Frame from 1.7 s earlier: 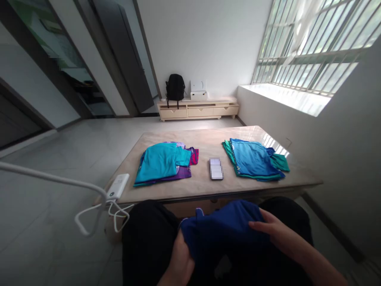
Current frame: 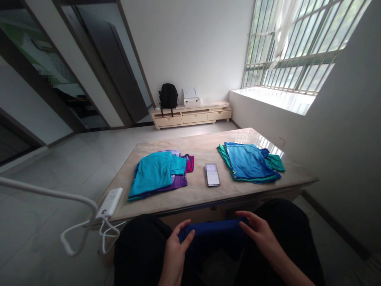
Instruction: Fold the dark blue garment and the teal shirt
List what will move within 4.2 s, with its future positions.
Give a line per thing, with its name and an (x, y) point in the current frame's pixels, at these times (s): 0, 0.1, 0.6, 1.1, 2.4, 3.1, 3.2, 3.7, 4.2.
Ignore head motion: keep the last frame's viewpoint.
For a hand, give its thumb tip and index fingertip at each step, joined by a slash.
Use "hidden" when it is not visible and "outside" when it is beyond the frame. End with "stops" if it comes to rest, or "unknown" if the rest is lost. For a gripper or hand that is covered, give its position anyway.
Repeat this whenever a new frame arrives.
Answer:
dark blue polo shirt: (214, 237) (215, 231) (214, 231) (251, 222) (247, 160) (246, 160) (249, 163) stops
left hand: (194, 229)/(188, 218) (198, 238)/(194, 221) (185, 232)/(193, 225) (194, 203)/(205, 197) (174, 179)/(169, 169) (165, 196)/(161, 175) (165, 194)/(162, 176) (163, 187)/(162, 179) (163, 188)/(161, 183)
right hand: (239, 223)/(235, 215) (241, 229)/(236, 208) (244, 222)/(240, 219) (311, 205)/(304, 195) (245, 166)/(245, 164) (246, 170)/(247, 166) (246, 171)/(246, 165) (225, 232)/(218, 226) (223, 246)/(218, 239)

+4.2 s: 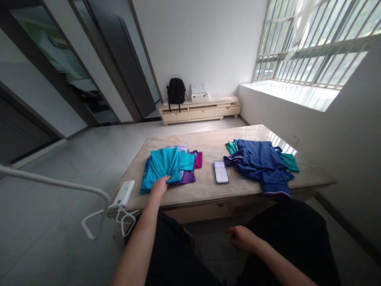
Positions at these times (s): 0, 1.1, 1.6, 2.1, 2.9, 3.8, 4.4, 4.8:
teal shirt: (165, 165) (221, 236) (233, 245) (232, 245) (244, 255) (237, 248) stops
left hand: (172, 182)/(170, 177) (255, 257)/(259, 266) (228, 231)/(227, 230) (230, 230)/(230, 236) (243, 258)/(237, 249) (231, 244)/(228, 231) (232, 244)/(228, 221) (236, 247)/(233, 225)

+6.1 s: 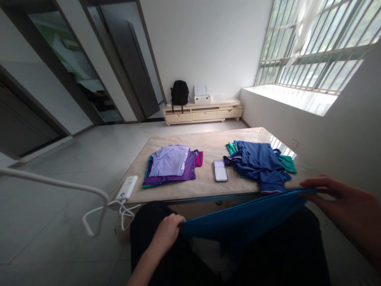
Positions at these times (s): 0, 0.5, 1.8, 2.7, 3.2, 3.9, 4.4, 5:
teal shirt: (244, 222) (236, 217) (241, 225) (240, 237) (241, 235) (234, 227) (234, 221) (231, 221)
left hand: (180, 224)/(186, 227) (160, 207)/(166, 198) (183, 191)/(184, 187) (232, 241)/(235, 201) (232, 235)/(237, 201) (213, 226)/(221, 227) (200, 225)/(214, 217) (193, 216)/(199, 218)
right hand: (299, 192)/(303, 185) (307, 203)/(310, 199) (290, 207)/(293, 204) (241, 226)/(239, 226) (245, 229)/(235, 225) (259, 207)/(257, 204) (264, 201)/(263, 197) (263, 204)/(263, 199)

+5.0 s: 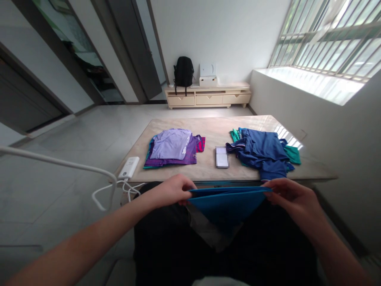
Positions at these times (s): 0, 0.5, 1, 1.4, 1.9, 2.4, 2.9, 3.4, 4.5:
teal shirt: (229, 205) (220, 211) (230, 200) (224, 206) (216, 214) (216, 221) (218, 222) (218, 217) (196, 119)
left hand: (191, 198)/(197, 200) (178, 207)/(182, 217) (183, 187)/(188, 177) (173, 212)/(187, 202) (179, 210)/(182, 218) (182, 219)/(187, 218) (182, 236)/(187, 235) (181, 206)/(180, 215) (176, 140)/(177, 143)
right hand: (264, 192)/(264, 187) (267, 205)/(265, 196) (280, 180)/(280, 173) (280, 193)/(278, 186) (262, 198)/(260, 194) (258, 209)/(254, 205) (259, 211)/(256, 210) (253, 208)/(252, 205) (230, 127)/(232, 125)

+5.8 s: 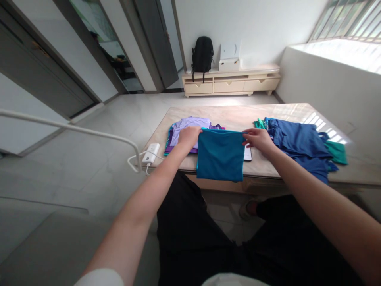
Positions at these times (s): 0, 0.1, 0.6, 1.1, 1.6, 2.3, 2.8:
teal shirt: (220, 155) (218, 149) (218, 152) (218, 153) (217, 161) (225, 217) (238, 214)
left hand: (202, 131)/(201, 134) (203, 124)/(202, 126) (200, 167)/(196, 167) (202, 170)/(198, 172) (195, 174)/(188, 173) unknown
right hand: (239, 134)/(241, 133) (236, 129)/(237, 126) (240, 171)/(242, 172) (234, 169)/(234, 170) (238, 176)/(241, 179) (268, 225)/(260, 223) (266, 237)/(261, 229)

